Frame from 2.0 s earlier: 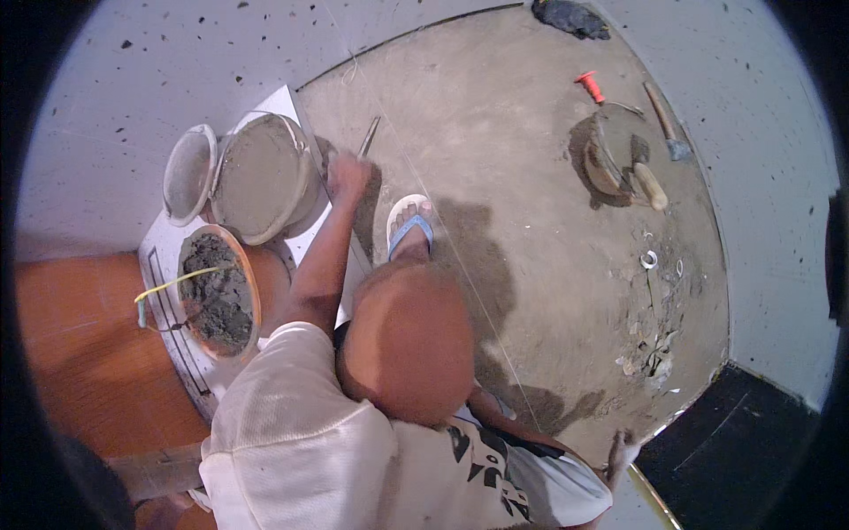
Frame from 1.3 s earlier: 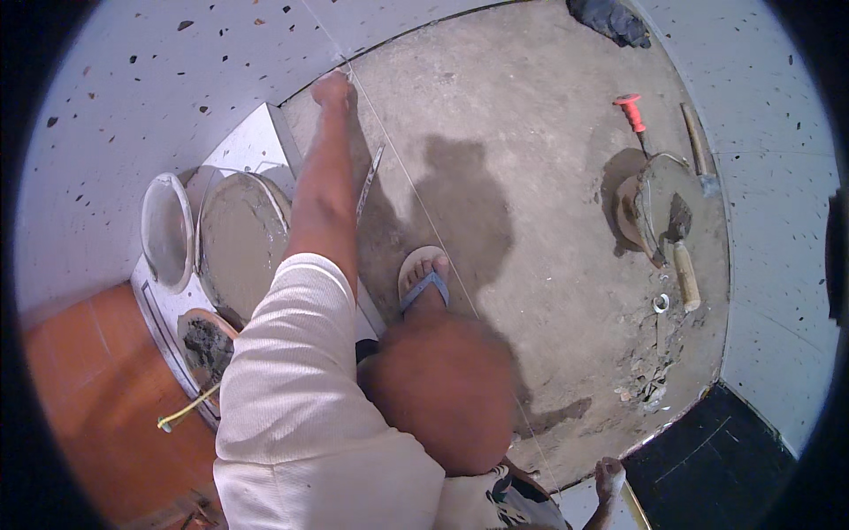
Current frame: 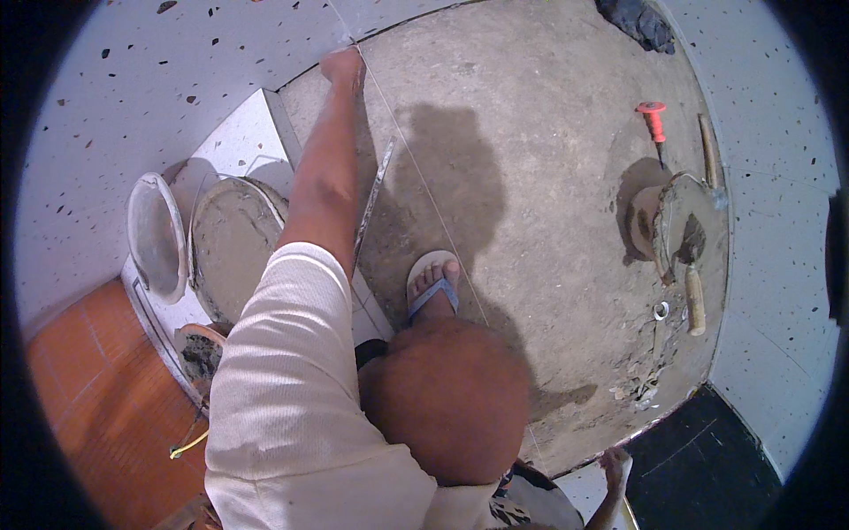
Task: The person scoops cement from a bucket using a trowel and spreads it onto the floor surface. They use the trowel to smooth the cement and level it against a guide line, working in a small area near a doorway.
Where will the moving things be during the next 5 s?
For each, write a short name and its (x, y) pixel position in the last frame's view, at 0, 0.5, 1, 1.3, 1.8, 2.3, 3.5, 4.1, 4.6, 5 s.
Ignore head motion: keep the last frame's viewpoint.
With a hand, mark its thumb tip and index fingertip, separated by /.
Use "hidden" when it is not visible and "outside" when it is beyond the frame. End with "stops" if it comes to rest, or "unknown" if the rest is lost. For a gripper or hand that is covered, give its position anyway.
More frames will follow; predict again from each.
left hand: (351, 52)/(349, 60) (361, 48)/(365, 54) (370, 49)/(375, 59) (370, 61)/(367, 66) (365, 54)/(368, 62) (367, 56)/(364, 62) (362, 51)/(364, 62) (369, 53)/(367, 62) stops
right hand: (611, 449)/(606, 453) (511, 138)/(518, 149) (388, 58)/(391, 61) (380, 61)/(377, 61) (379, 54)/(383, 56) (378, 51)/(384, 54) (375, 59)/(380, 61) (375, 51)/(382, 60) (376, 52)/(384, 56) (370, 50)/(377, 57)

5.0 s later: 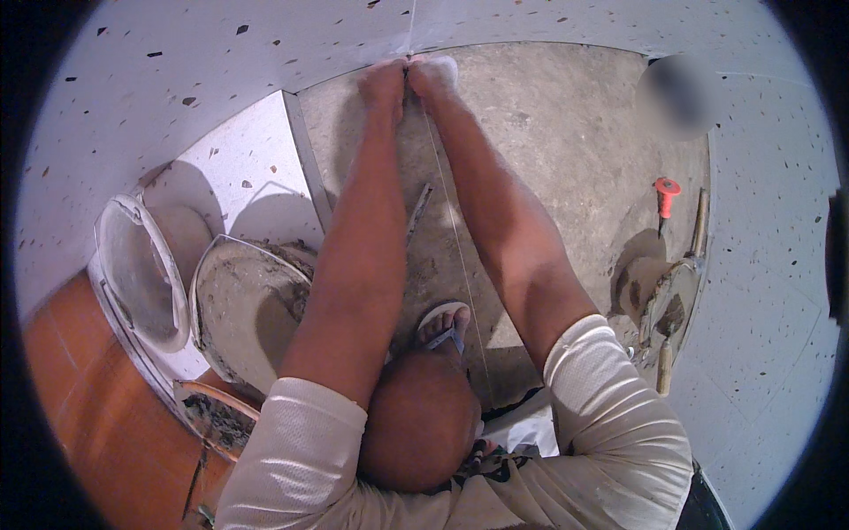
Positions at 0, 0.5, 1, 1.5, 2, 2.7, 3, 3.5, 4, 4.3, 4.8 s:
thin metal strip: (414, 219) (414, 219) (414, 219) (414, 219) (414, 219) (414, 219) (414, 219) (422, 253) (498, 368) (498, 367) (491, 335)
left hand: (402, 60)/(399, 65) (393, 65)/(393, 70) (402, 59)/(404, 65) (400, 58)/(400, 65) (398, 58)/(393, 65) (384, 54)/(381, 59) (377, 49)/(377, 51) (406, 164)/(406, 143) (419, 345)/(419, 332) (420, 326)/(419, 312) (431, 276)/(425, 261)
right hand: (405, 60)/(408, 67) (399, 61)/(400, 67) (411, 57)/(411, 63) (415, 70)/(410, 75) (440, 124)/(439, 116) (550, 319)/(548, 311) (548, 353)/(545, 346) (572, 440)/(570, 437) (499, 460)/(497, 459) (485, 446)/(487, 444) (563, 459)/(564, 452)

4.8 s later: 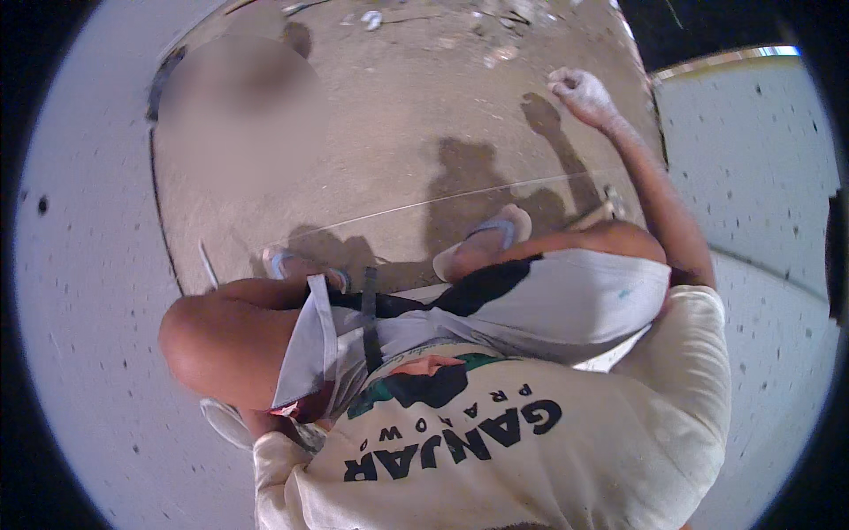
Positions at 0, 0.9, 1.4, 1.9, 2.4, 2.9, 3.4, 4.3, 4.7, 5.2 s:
wooden-handled trowel: hidden (234, 52) (541, 134) (456, 169) (474, 186) (572, 145) (450, 49) (477, 17) (513, 31) (434, 42)
thin metal strip: (212, 274) (264, 188) stops
left hand: (236, 283)/(235, 283) (266, 187)/(269, 179) (270, 196)/(265, 187) (263, 203)/(254, 193) (256, 187)/(250, 176) (181, 213)/(181, 201) (225, 258)/(212, 232) (229, 216)/(218, 180) (219, 248)/(208, 216) (216, 256)/(204, 220)
right hand: (550, 85)/(552, 81) (230, 54)/(238, 54) (541, 146)/(532, 150) (450, 173)/(450, 196) (455, 190)/(453, 208) (572, 138)/(558, 141) (438, 53)/(440, 67) (463, 31)/(476, 36) (494, 31)/(505, 40) (408, 48)/(420, 54)

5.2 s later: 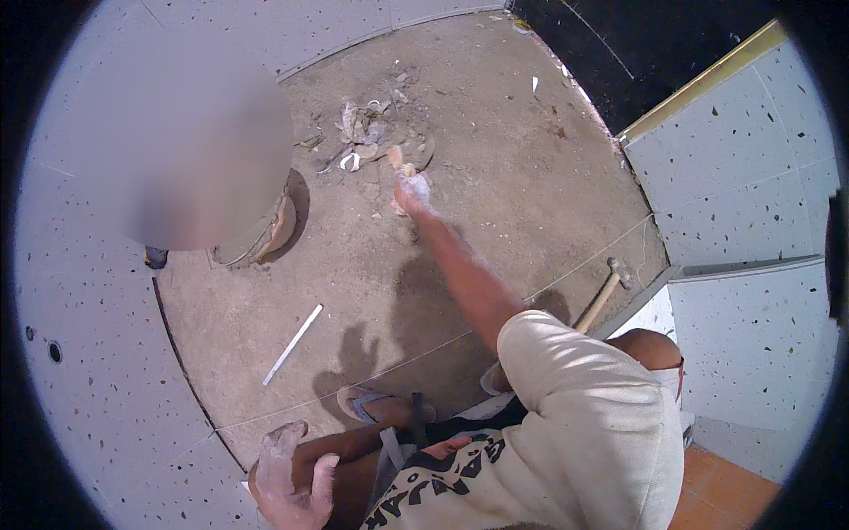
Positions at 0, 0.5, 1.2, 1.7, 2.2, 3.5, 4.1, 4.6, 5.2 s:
wooden-handled trowel: (410, 167) (457, 203) (461, 188) (405, 201) (458, 157) (479, 231) (490, 230) stops
left hand: (321, 459)/(292, 429) (323, 474)/(293, 446) (329, 490)/(296, 462) (331, 490)/(297, 458) (342, 492)/(313, 464) (304, 483)/(273, 459) (297, 420)/(303, 406) (290, 417)/(305, 402) (314, 447)/(316, 429)
right hand: (389, 181)/(401, 184) (435, 209)/(447, 208) (449, 191)/(457, 202) (392, 217)/(404, 223) (468, 189)/(488, 180) (486, 253)/(504, 252) (496, 245)/(509, 252) (499, 246)/(514, 242) (500, 251)/(513, 246)

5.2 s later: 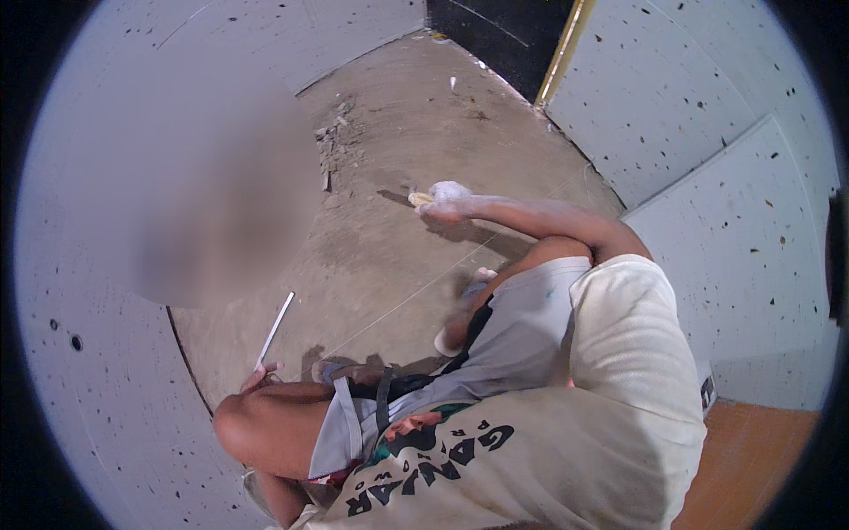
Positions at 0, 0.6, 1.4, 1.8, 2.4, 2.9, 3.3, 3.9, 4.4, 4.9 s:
left hand: (265, 377)/(273, 369) (253, 391)/(256, 377) (252, 379)/(261, 376) (255, 379)/(262, 378) (254, 386)/(262, 380) (260, 387)/(267, 380) (260, 382)/(266, 375) stops
right hand: (418, 211)/(437, 209) (418, 213)/(437, 210) (425, 212)/(445, 211) (435, 204)/(450, 201) (433, 204)/(447, 202) (435, 203)/(449, 202) (437, 204)/(452, 203) (438, 209)/(452, 206) stops

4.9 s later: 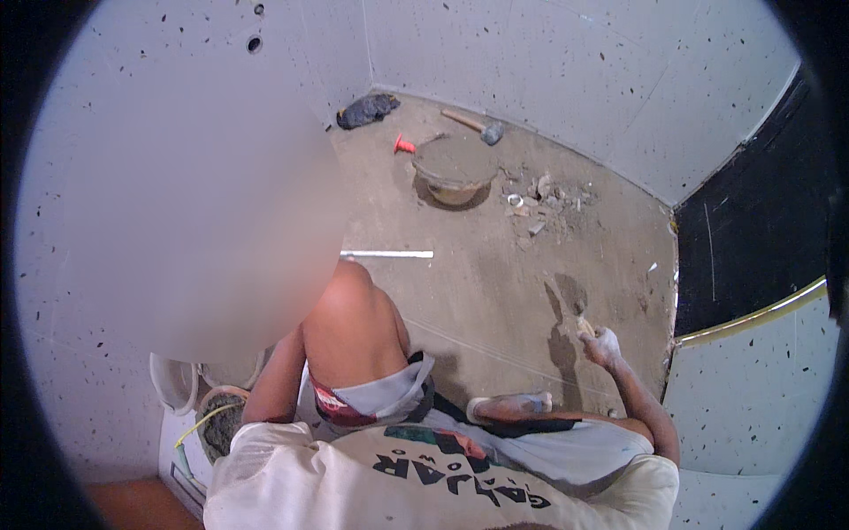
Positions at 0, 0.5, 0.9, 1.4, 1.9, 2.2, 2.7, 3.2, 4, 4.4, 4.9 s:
wooden-handled trowel: (581, 317) (580, 307) (569, 309) (544, 291) (547, 276) (542, 269) (552, 271) (557, 274) (565, 283) stops
left hand: (358, 271)/(366, 270) (366, 269)/(374, 265) (392, 248)/(398, 244) (377, 251)/(380, 261) (344, 219)/(350, 229) (394, 134)/(392, 145) (486, 174)/(476, 179) (467, 191)/(456, 193) (475, 209)/(463, 207) (483, 212)/(470, 208) (497, 213)/(481, 202)
right hand: (580, 334)/(586, 341) (580, 329)/(587, 335) (578, 324)/(585, 326) (558, 307)/(565, 306) (553, 300)/(567, 304) (539, 294)/(553, 292) (547, 293)/(561, 292) (554, 300)/(567, 297) (569, 305)/(584, 297) (573, 306)/(586, 299) (575, 307)/(590, 304)

